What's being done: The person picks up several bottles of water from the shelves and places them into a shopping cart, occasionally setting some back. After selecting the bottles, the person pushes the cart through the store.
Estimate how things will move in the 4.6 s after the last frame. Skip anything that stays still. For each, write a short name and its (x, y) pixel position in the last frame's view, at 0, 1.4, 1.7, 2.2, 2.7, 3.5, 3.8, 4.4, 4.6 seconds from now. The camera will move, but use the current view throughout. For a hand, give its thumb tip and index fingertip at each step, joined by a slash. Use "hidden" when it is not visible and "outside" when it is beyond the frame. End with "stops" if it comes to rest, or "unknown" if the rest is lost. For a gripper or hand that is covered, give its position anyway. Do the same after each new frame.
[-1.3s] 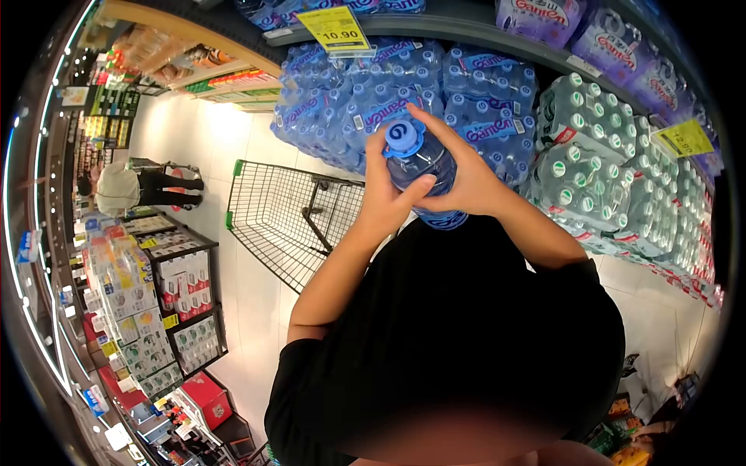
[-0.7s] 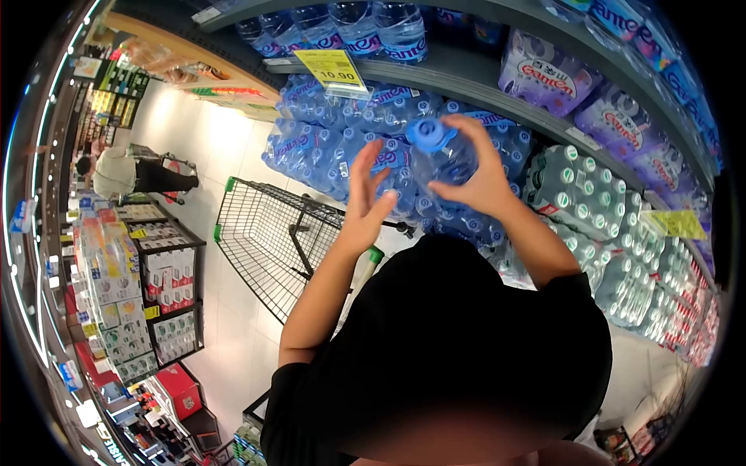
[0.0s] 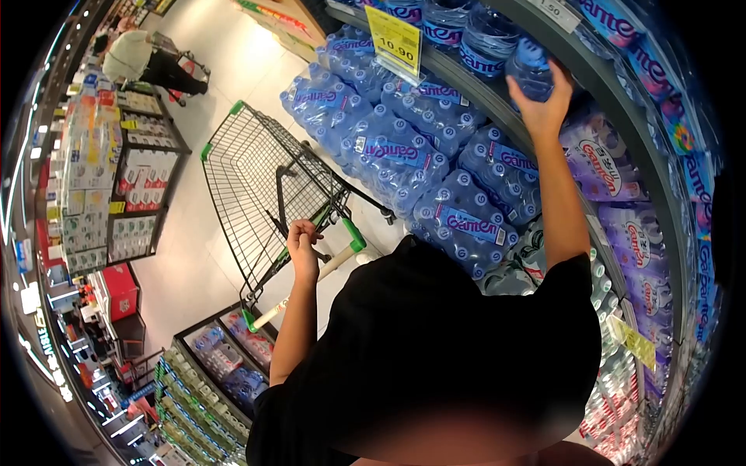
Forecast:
left hand: (308, 233)/(311, 225) (319, 245)/(313, 244) (306, 258)/(300, 253) (287, 272)/(282, 278) (275, 280)/(271, 278) (251, 295)/(255, 291) (248, 292)/(252, 292) (248, 287)/(249, 281) (255, 287)/(258, 284)
right hand: (510, 77)/(550, 58) (451, 169)/(470, 140) (397, 206)/(400, 174) (351, 247)/(338, 221) (316, 275)/(307, 248) (309, 300)/(308, 281) (311, 307)/(311, 286) stops

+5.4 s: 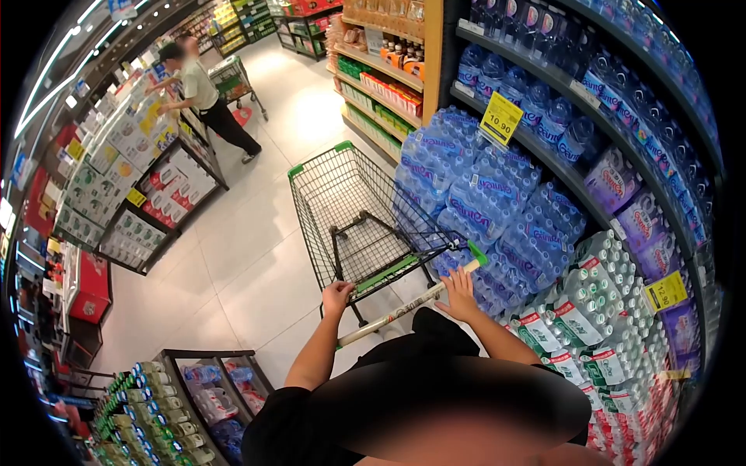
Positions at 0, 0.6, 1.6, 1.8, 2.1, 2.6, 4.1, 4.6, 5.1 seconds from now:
wire shopping cart with green trim: (359, 230) (358, 231) (357, 232) (358, 227) (354, 236) (351, 233) (332, 211) (335, 217) (334, 219)
left hand: (353, 285)/(348, 285) (352, 289)/(350, 288) (359, 277)/(360, 279) (383, 265)/(382, 270) (386, 268)/(385, 275) (392, 265)/(390, 272) (372, 243)/(361, 245) (408, 247)/(394, 251) (407, 259)/(394, 259)
right hand: (436, 305)/(444, 277) (440, 306)/(445, 280) (455, 299)/(455, 279) (491, 267)/(489, 254) (550, 199)/(549, 187) (548, 137)/(545, 125) (524, 73)/(521, 64) (555, 32)/(557, 26) (536, 35)/(561, 33)

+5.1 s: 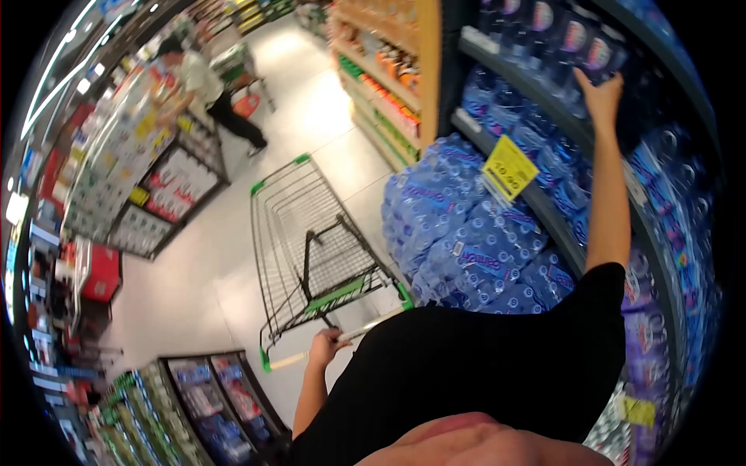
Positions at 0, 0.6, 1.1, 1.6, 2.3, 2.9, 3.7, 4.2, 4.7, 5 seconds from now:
wire shopping cart with green trim: (311, 253) (311, 256) (310, 251) (310, 251) (310, 251) (310, 251) (315, 242) (313, 253) (309, 267) (306, 273)
slim water bottle with white cap: (596, 64) (603, 138) (384, 294) (354, 286) (363, 259) (365, 260) (375, 275) stops
slim water bottle with white cap: (567, 49) (567, 49) (567, 49) (567, 49) (567, 49) (567, 49) (567, 49) (572, 47) (498, 189) (386, 296)
left hand: (352, 343)/(340, 338) (303, 319)/(306, 317) (348, 303)/(343, 274) (347, 274)/(332, 270) (363, 250)/(351, 250) (358, 249)/(354, 256) (341, 283)/(337, 290) (349, 297)/(351, 300) (310, 341)/(315, 343) (296, 375)/(301, 378)
right hand: (577, 68)/(615, 69) (570, 115)/(585, 118) (395, 297)/(378, 274) (403, 277)/(401, 244) (443, 324)/(454, 306) (437, 314)/(440, 301) (586, 94)/(597, 84) (551, 58)/(579, 56) (461, 183)/(488, 146) (369, 307)/(380, 284)

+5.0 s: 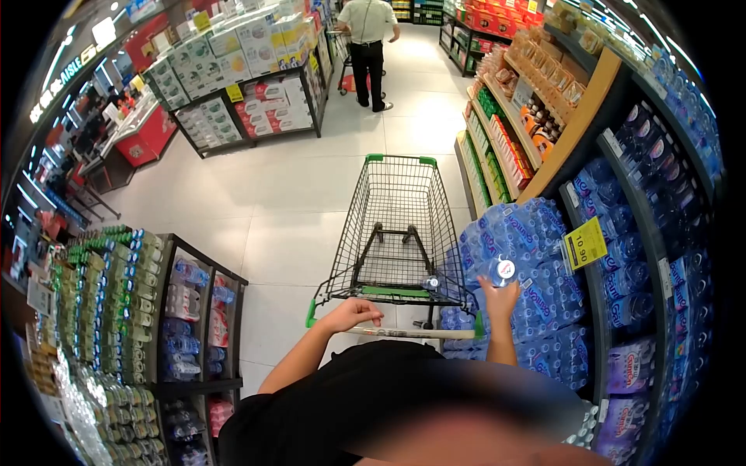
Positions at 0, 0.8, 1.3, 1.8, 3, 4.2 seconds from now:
wire shopping cart with green trim: (394, 239) (399, 235) (399, 235) (399, 235) (431, 221) (413, 241)
slim water bottle with white cap: (502, 276) (454, 332) (491, 316) (474, 269) (432, 267) (431, 290)
left hand: (378, 314)/(379, 321) (443, 356)/(467, 317) (492, 338)/(499, 298) (466, 266)/(460, 258) (427, 285)/(421, 278) (454, 318)/(443, 309)
right hand: (481, 280)/(501, 265) (459, 344)/(471, 322) (497, 324)/(505, 303) (493, 290)/(497, 268) (510, 292)/(515, 282) (699, 241)/(710, 239)

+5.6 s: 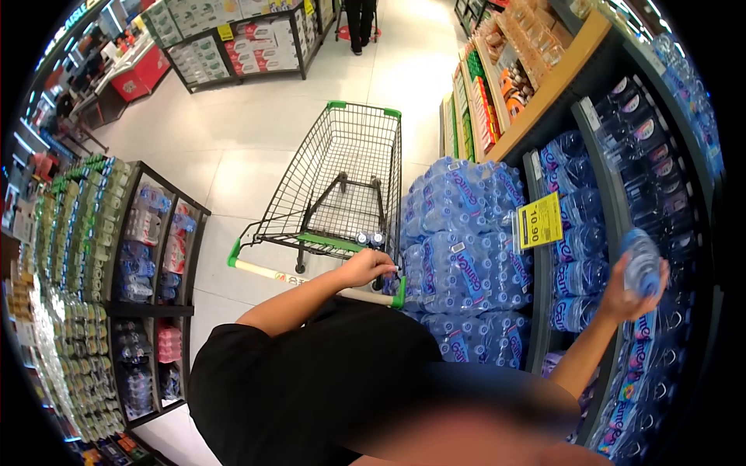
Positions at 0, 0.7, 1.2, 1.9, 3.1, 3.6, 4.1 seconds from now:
wire shopping cart with green trim: (336, 190) (341, 185) (319, 192) (336, 182) (353, 173) (350, 188) (355, 182)
Ganten water bottle with blue cap: (641, 264) (404, 268) (372, 232) (321, 210) (347, 235) stops
left hand: (395, 270)/(391, 273) (415, 284)/(420, 245) (368, 241)/(361, 217) (328, 197)/(318, 189) (348, 236)/(343, 235) (360, 254)/(353, 251) (372, 258)/(359, 254)
right hand: (629, 252)/(661, 273) (404, 288)/(421, 254) (403, 289)/(410, 272) (390, 281)/(390, 273) (391, 282)/(392, 273) (503, 268)/(512, 253) (677, 296)/(694, 312)

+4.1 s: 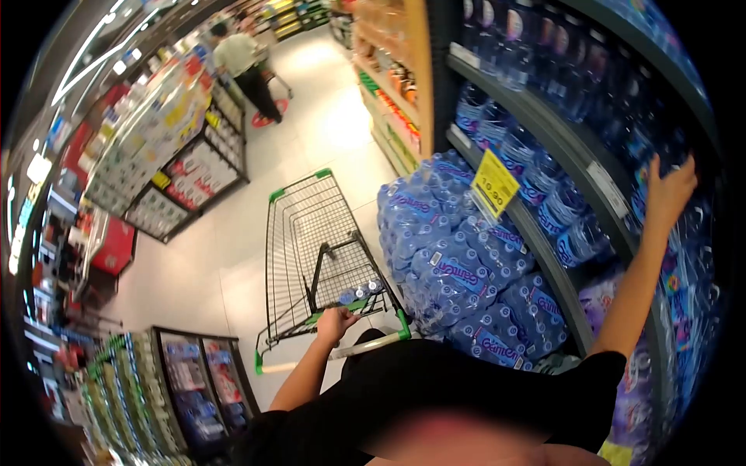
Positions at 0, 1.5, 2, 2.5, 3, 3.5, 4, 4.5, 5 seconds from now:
Ganten water bottle with blue cap: (655, 192) (450, 253) (421, 254) (349, 277) (305, 292) (338, 303) (344, 303) stops
left hand: (358, 317)/(348, 319) (453, 318)/(448, 279) (402, 303)/(432, 282) (353, 280)/(340, 255) (300, 278)/(288, 274) (327, 294)/(319, 289) (336, 298)/(325, 289) (335, 305)/(331, 308) (319, 313)/(319, 319)
right hand: (661, 150)/(690, 149) (475, 231)/(476, 204) (434, 235)/(430, 205) (343, 293)/(339, 237) (369, 319)/(374, 299) (372, 312)/(372, 300) (374, 310)/(374, 300) (374, 309)/(373, 299) (374, 316)/(374, 297)

